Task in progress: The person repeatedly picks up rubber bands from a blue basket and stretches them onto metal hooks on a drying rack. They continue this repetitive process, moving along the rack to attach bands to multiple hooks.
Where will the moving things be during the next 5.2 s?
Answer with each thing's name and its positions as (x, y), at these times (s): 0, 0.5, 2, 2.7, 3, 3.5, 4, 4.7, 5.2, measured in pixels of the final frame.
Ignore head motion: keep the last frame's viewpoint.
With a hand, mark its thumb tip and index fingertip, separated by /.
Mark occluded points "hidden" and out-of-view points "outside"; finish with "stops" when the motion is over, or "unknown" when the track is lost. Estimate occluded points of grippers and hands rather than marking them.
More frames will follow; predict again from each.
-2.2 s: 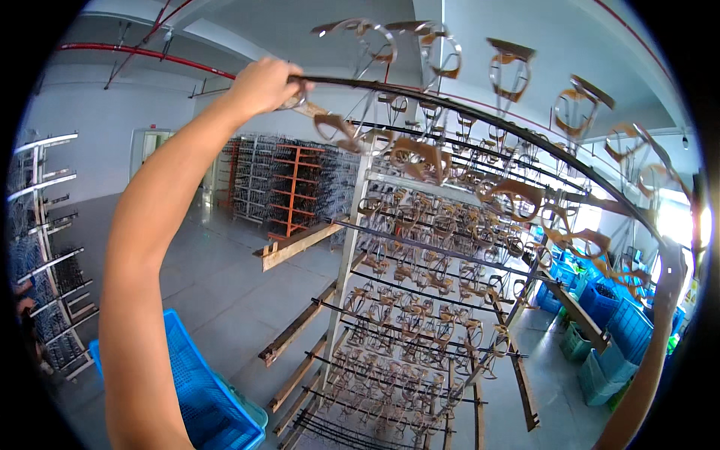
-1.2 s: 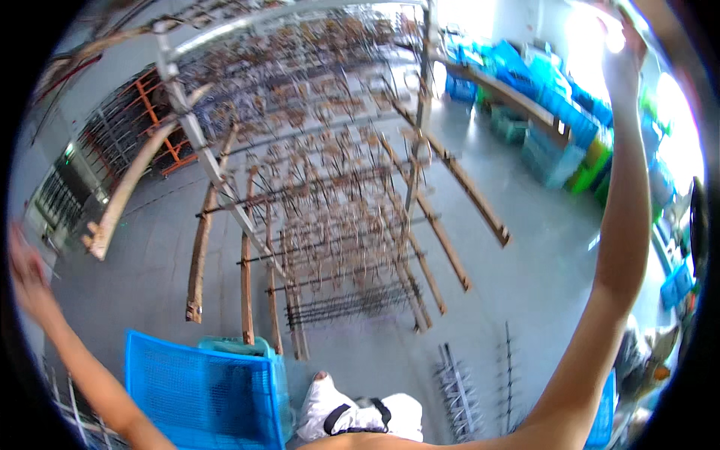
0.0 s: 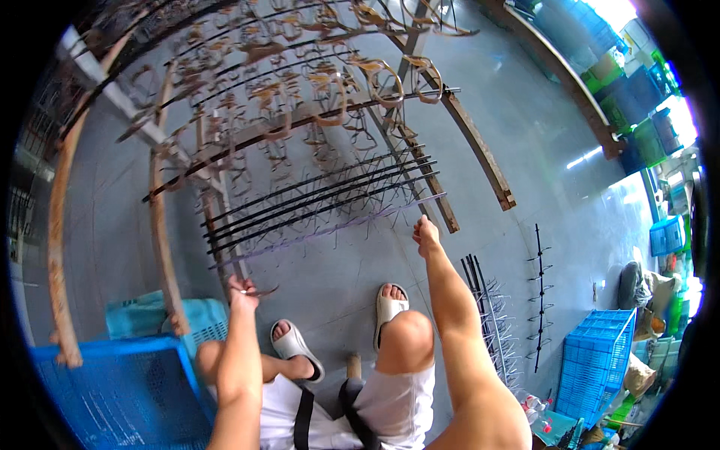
purple hook rod: (332, 229) (342, 248) (318, 234) (338, 244) stops
brown eyeglass frame: (254, 291) (235, 282) (236, 324) (251, 373) (246, 396) (516, 276) (515, 198) (489, 188) (492, 193)
brown eyeglass frame: hidden hidden hidden hidden hidden hidden (158, 382) (232, 411) (255, 330)
brown eyeglass frame: hidden hidden hidden hidden hidden hidden hidden (215, 419) (237, 353)
left hand: (231, 271)/(240, 276) (224, 266)/(229, 268) (196, 294)/(205, 292) (216, 348)/(225, 346) (240, 401)/(244, 390) (185, 360)/(181, 350) (138, 366)/(144, 366) (179, 400)/(180, 369) (212, 339)/(220, 328)
right hand: (423, 213)/(417, 220) (431, 216)/(425, 219) (481, 181)/(475, 181) (432, 284)/(441, 272) (295, 405)/(292, 395) (529, 313)/(522, 296) (537, 215)/(530, 208) (516, 199)/(508, 194) (518, 205)/(511, 202)

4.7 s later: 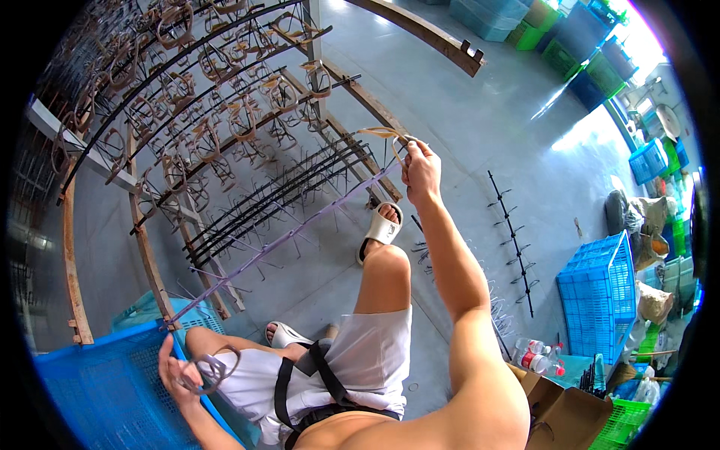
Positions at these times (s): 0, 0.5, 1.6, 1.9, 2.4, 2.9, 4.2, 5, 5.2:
purple hook rod: (292, 233) (292, 233) (306, 227) (302, 225) (297, 224) (295, 225) stops
brown eyeglass frame: (385, 142) (388, 144) (381, 157) (381, 154) (376, 155) (385, 151) (385, 158) stops
brown eyeglass frame: (214, 369) (224, 296) (227, 298) (221, 298) (223, 295) (221, 308) (339, 176) (342, 179) (332, 184)
brown eyeglass frame: (200, 378) (213, 318) (215, 319) (213, 318) (213, 315) (213, 331) (231, 322) (229, 315) (230, 314)
left hand: (169, 360)/(171, 337) (192, 307)/(198, 299) (200, 310)/(205, 308) (197, 311)/(202, 307) (196, 307)/(201, 302) (197, 324)/(197, 311) (214, 300)/(208, 292) stops
right hand: (413, 143)/(406, 141) (416, 147)/(409, 147) (405, 169)/(400, 160) (406, 166)/(404, 157) (399, 164)/(396, 156) (416, 161)/(420, 153) (373, 186)/(366, 181) (372, 192)/(367, 184) (363, 198)/(357, 188)

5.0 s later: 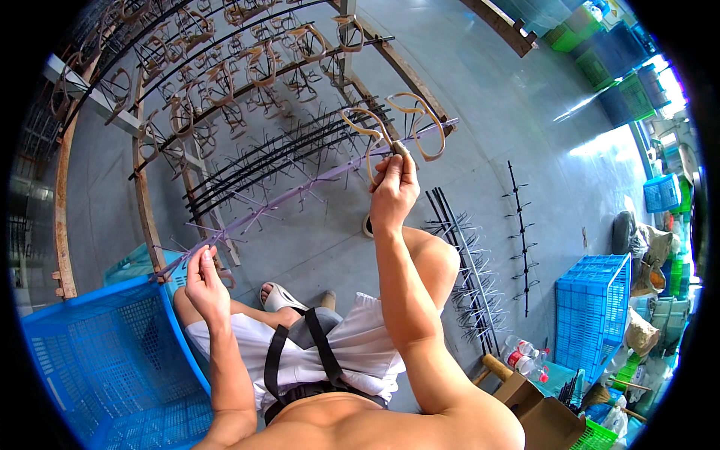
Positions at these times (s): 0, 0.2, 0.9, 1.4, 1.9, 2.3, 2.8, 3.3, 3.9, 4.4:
purple hook rod: (304, 187) (303, 188) (291, 192) (291, 192) (291, 192) (293, 194) (295, 194) (295, 193) (292, 196) (289, 195)
brown eyeglass frame: (223, 273) (224, 272) (224, 287) (245, 292) (303, 182) (308, 165) (308, 163) (310, 166) (290, 172) (296, 171)
left hand: (205, 254)/(205, 246) (205, 252)/(206, 243) (207, 271)/(210, 264) (202, 269)/(213, 273) (214, 260)/(209, 254) (207, 256)/(206, 248) (204, 254)/(207, 244) (204, 255)/(207, 244) (209, 251)/(212, 241) (207, 251)/(212, 241)
right hand: (395, 157)/(390, 147) (384, 162)/(379, 151) (392, 168)/(404, 155) (311, 285)/(298, 252) (362, 212)/(356, 196) (349, 178)/(345, 164) (348, 180)/(342, 168) (346, 182)/(340, 171) (324, 191)/(322, 175) (329, 188)/(324, 178)

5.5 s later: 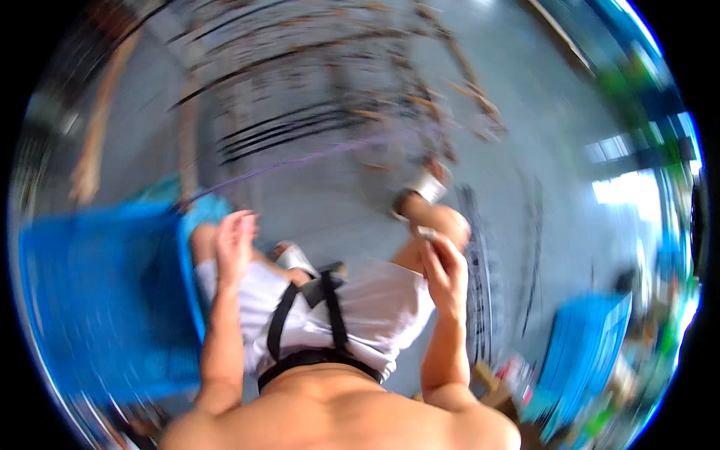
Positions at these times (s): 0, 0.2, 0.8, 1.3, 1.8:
metal drying rack with wooden arms: (298, 51) (298, 51) (298, 51) outside outside
left hand: (247, 219)/(249, 213) (213, 257)/(213, 254) (107, 134)/(107, 120) (125, 101)/(135, 90) unknown
right hand: (426, 247)/(419, 235) (363, 242)/(362, 244) (557, 93)/(559, 89) (564, 48)/(579, 42) (530, 29)/(533, 29)

